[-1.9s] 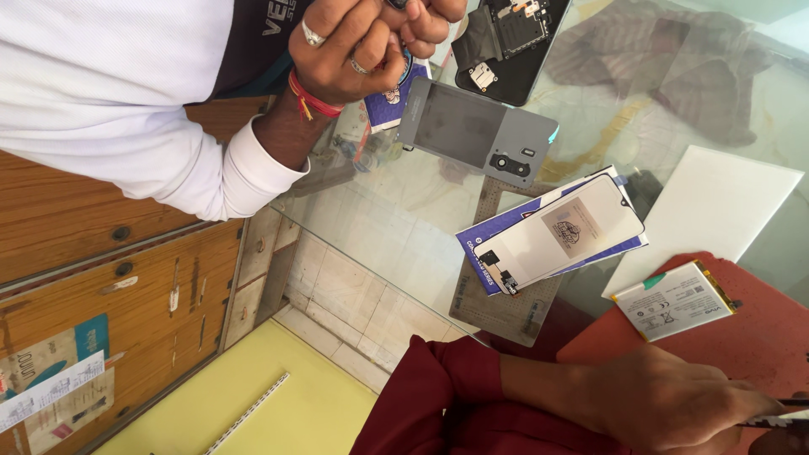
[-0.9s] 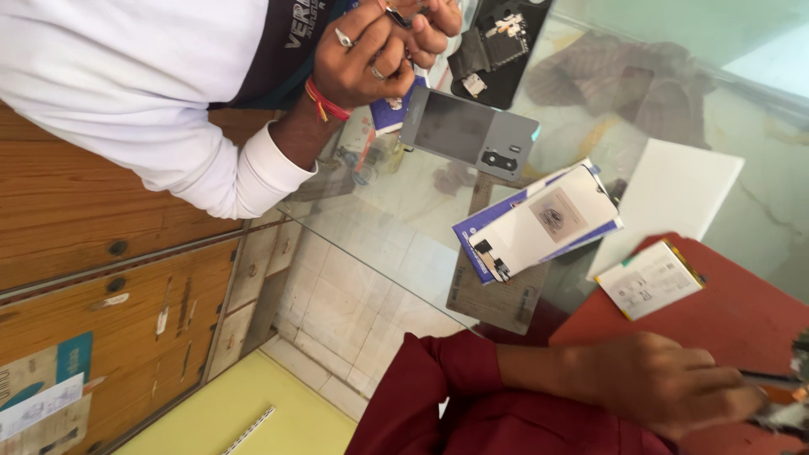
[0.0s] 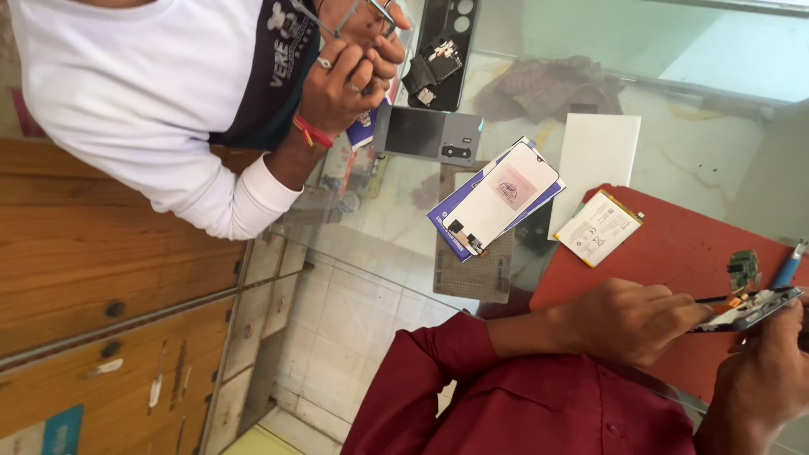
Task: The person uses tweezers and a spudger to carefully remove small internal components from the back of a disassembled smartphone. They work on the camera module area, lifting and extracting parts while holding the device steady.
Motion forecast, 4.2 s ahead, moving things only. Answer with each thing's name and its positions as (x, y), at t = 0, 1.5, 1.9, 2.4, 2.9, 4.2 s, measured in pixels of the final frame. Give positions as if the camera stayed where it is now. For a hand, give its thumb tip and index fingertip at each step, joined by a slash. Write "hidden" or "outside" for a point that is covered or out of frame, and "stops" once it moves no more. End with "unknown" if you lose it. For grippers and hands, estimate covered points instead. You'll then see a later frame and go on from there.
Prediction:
black disassembled smartphone frame: (748, 312) (766, 281) (769, 282) (762, 279) (760, 293) (742, 447)
left hand: (681, 322)/(704, 309) (707, 308)/(719, 290) (708, 308)/(722, 288) (707, 309)/(720, 286) (699, 320)/(724, 296) (723, 354)/(792, 363)
right hand: (783, 299)/(764, 300) outside outside outside outside outside

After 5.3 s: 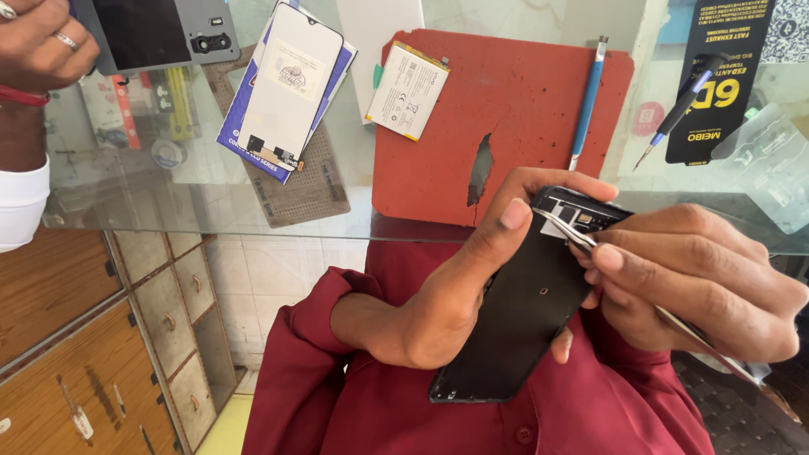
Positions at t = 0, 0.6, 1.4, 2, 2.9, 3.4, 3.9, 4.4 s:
black disassembled smartphone frame: (528, 298) (526, 301) (524, 323) (524, 329) (519, 330) (520, 335) stops
curved metal tweezers: (657, 307) (644, 310) (581, 271) (582, 277) (573, 280) (580, 284) (583, 282) (564, 290)
left hand: (507, 195)/(584, 209) (504, 201)/(586, 206) (501, 243)/(574, 239) (498, 249)/(574, 246) (491, 254)/(570, 246) (490, 265)/(566, 250) (482, 266)/(562, 246) (479, 265)/(557, 248)
right hand: (590, 265)/(613, 251) (576, 267)/(608, 255) (573, 271)/(587, 281) (583, 279)/(591, 294) (563, 283)/(580, 295) (581, 284)/(594, 299) (582, 275)/(595, 304) (571, 288)/(587, 313)

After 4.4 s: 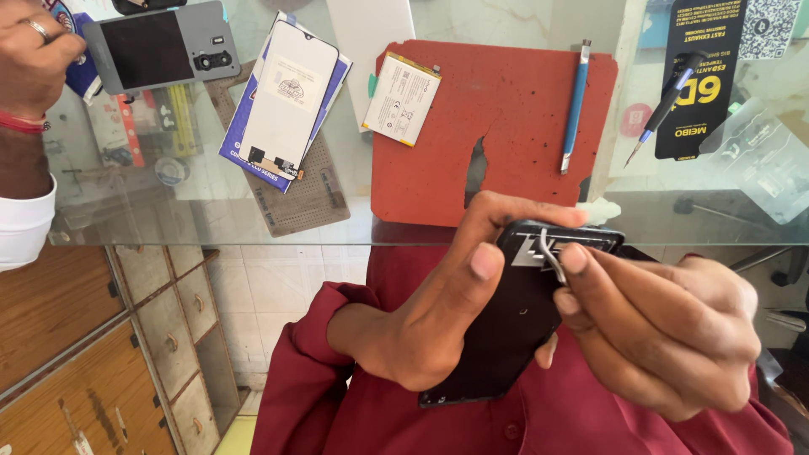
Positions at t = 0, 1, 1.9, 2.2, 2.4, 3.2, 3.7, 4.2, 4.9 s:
black disassembled smartphone frame: (516, 317) (514, 318) (510, 317) (505, 315) (504, 312) (501, 313) (500, 312) (501, 310) (532, 216)
curved metal tweezers: (561, 274) (564, 281) (614, 337) (615, 330) (602, 323) (584, 318) (584, 315) (585, 317) (613, 250)
left hand: (476, 247)/(552, 232) (476, 253)/(554, 233) (482, 242)/(556, 235) (469, 234)/(553, 225) (469, 235)/(548, 222) (467, 238)/(544, 222) (471, 238)/(545, 218) (468, 238)/(542, 213) (519, 226)/(547, 181)
right hand: (568, 273)/(585, 295) (561, 279)/(588, 295) (543, 281)/(580, 294) (537, 279)/(569, 281) (534, 266)/(567, 276) (523, 295)/(562, 279) (533, 263)/(560, 272) (546, 272)/(576, 277) (562, 194)/(575, 187)

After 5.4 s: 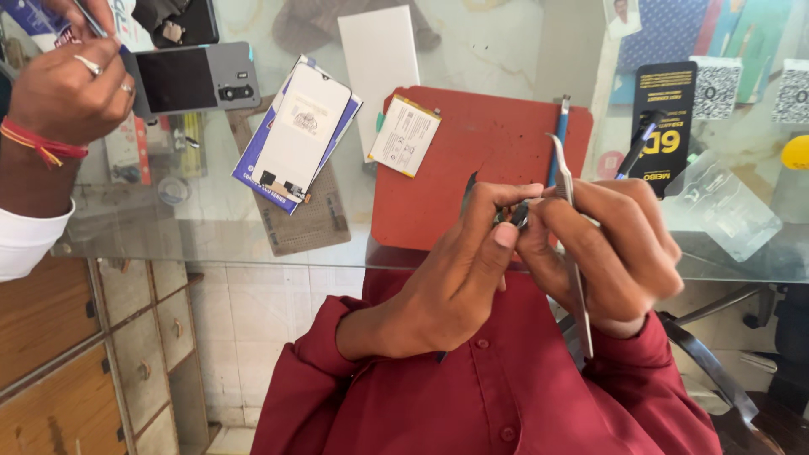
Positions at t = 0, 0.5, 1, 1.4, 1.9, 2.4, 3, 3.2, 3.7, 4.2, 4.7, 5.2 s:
black disassembled smartphone frame: (516, 222) (494, 279) (497, 298) (494, 298) (491, 302) (486, 307) (499, 305) (495, 301) (488, 299) (488, 303) stops
curved metal tweezers: (573, 250) (647, 238) (589, 319) (563, 318) (545, 322) (570, 318) (601, 327) (587, 317) (566, 308) (561, 310) (558, 308) (546, 313)
left hand: (502, 225)/(530, 196) (473, 213)/(528, 193) (471, 238)/(530, 218) (465, 248)/(518, 220) (462, 257)/(511, 226) (437, 273)/(491, 236) (439, 268)/(493, 234) (438, 248)/(494, 221) (443, 237)/(499, 225) (452, 246)/(508, 231) (469, 241)/(525, 231) (476, 241)/(529, 232)
right hand: (536, 199)/(551, 201) (626, 214)/(620, 195) (545, 274)/(577, 248) (528, 278)/(566, 264) (514, 266)/(552, 272) (544, 261)/(580, 275) (572, 271)/(599, 256) (564, 259)/(590, 252) (537, 257)/(566, 254) (522, 265)/(555, 259) (513, 261)/(548, 254) (516, 275)/(552, 268)

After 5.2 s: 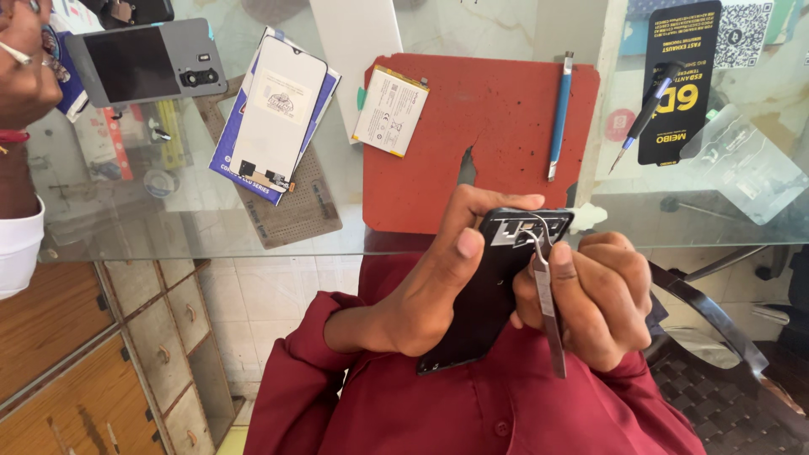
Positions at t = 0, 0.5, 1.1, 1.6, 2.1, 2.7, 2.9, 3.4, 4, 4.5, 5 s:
black disassembled smartphone frame: (490, 293) (488, 291) (489, 265) (496, 246) (481, 218) (397, 249) (392, 261) (400, 265) (422, 265) (463, 260) (501, 242)
curved metal tweezers: (547, 300) (550, 301) (585, 288) (590, 203) (562, 206) (471, 250) (457, 267) (468, 272) (492, 272) (536, 264) (583, 238)
left hand: (467, 231)/(527, 213) (461, 233)/(524, 211) (456, 193)/(513, 172) (515, 185)/(529, 180) (464, 228)/(483, 223) (373, 260)/(398, 251) (376, 272)/(398, 265) (380, 277)/(402, 269) (405, 272)/(421, 275) (454, 271)/(462, 273) (492, 248)/(505, 247)
right hand: (514, 259)/(553, 252) (507, 282)/(556, 254) (559, 229)/(585, 223) (534, 174)/(545, 156) (520, 195)/(514, 197) (433, 234)/(434, 236) (416, 249)/(421, 249) (426, 248)/(432, 253) (448, 243)/(453, 248) (485, 242)/(490, 240) (527, 215)/(528, 220)

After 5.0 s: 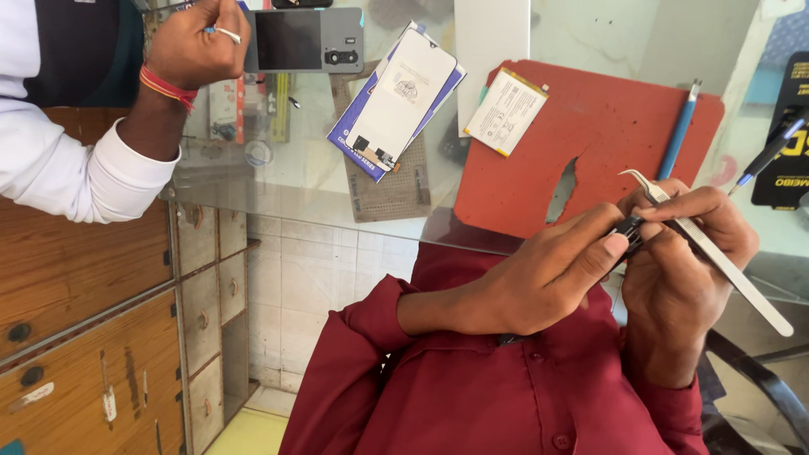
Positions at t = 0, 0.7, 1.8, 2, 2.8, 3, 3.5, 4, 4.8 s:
black disassembled smartphone frame: (618, 243) (601, 268) (622, 278) (624, 278) (626, 285) stops
curved metal tweezers: (714, 252) (737, 231) (760, 247) (764, 244) (747, 308) (749, 305) (721, 300) (690, 298) (735, 304)
left hand: (617, 243)/(623, 248) (628, 211)/(647, 224) (650, 216)/(657, 239) (650, 214)/(664, 234) (626, 208)/(664, 241) (631, 207)/(667, 239) (640, 214)/(670, 248) (640, 225)/(668, 253) (641, 223)/(668, 251)
right hand: (649, 222)/(650, 226) (676, 212)/(676, 207) (677, 209)/(676, 211) (685, 205)/(681, 205) (695, 257)/(744, 243) (690, 246)/(732, 244) (671, 245)/(711, 258) (643, 249)/(676, 264) (665, 241)/(706, 265)

